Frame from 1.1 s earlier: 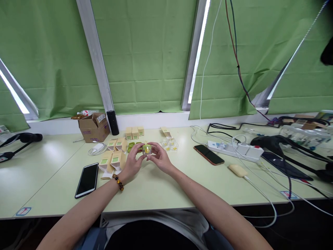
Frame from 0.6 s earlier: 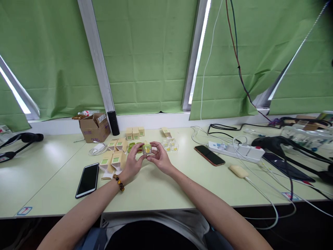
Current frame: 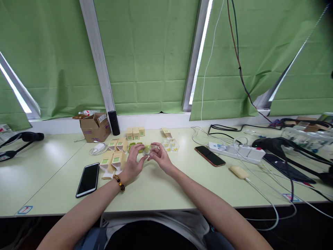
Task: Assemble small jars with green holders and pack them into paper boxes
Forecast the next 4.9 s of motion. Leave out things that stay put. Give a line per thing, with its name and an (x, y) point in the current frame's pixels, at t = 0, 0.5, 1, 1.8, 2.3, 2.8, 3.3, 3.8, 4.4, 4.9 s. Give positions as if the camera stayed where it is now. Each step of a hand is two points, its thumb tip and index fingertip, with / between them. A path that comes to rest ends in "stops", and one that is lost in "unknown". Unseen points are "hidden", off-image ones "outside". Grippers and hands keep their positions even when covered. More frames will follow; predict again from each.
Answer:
small clear jar with green holder: (147, 150) (148, 150) (149, 151) (150, 155) (149, 163) stops
cream paper box with green label: (166, 133) (166, 133) (166, 133) (166, 133) (166, 133) (166, 133) (165, 132) (163, 122) (134, 137) (142, 140)
left hand: (146, 155)/(146, 148) (145, 154)/(144, 146) (145, 155)/(146, 146) (147, 160)/(151, 150) (141, 163)/(150, 150) (146, 166)/(153, 154) (149, 168)/(153, 155) (147, 156)/(147, 148) (139, 146)/(135, 138) (145, 151)/(136, 143)
right hand: (150, 154)/(152, 145) (154, 152)/(152, 144) (152, 152)/(151, 146) (146, 161)/(148, 151) (153, 166)/(145, 152) (170, 139)/(165, 135) (168, 136)/(168, 136) (168, 129)/(169, 123) (148, 160)/(145, 145) (152, 153)/(155, 142)

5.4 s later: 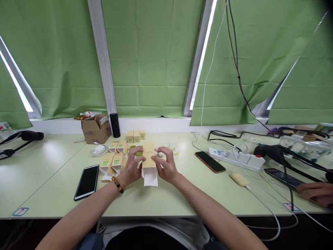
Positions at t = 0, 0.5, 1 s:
cream paper box with green label: (149, 160) (150, 161) (142, 145)
left hand: (147, 163)/(145, 160) (144, 164)/(141, 165) (144, 155)/(142, 145)
right hand: (156, 161)/(151, 158) (157, 162)/(157, 156) (155, 161)/(156, 148)

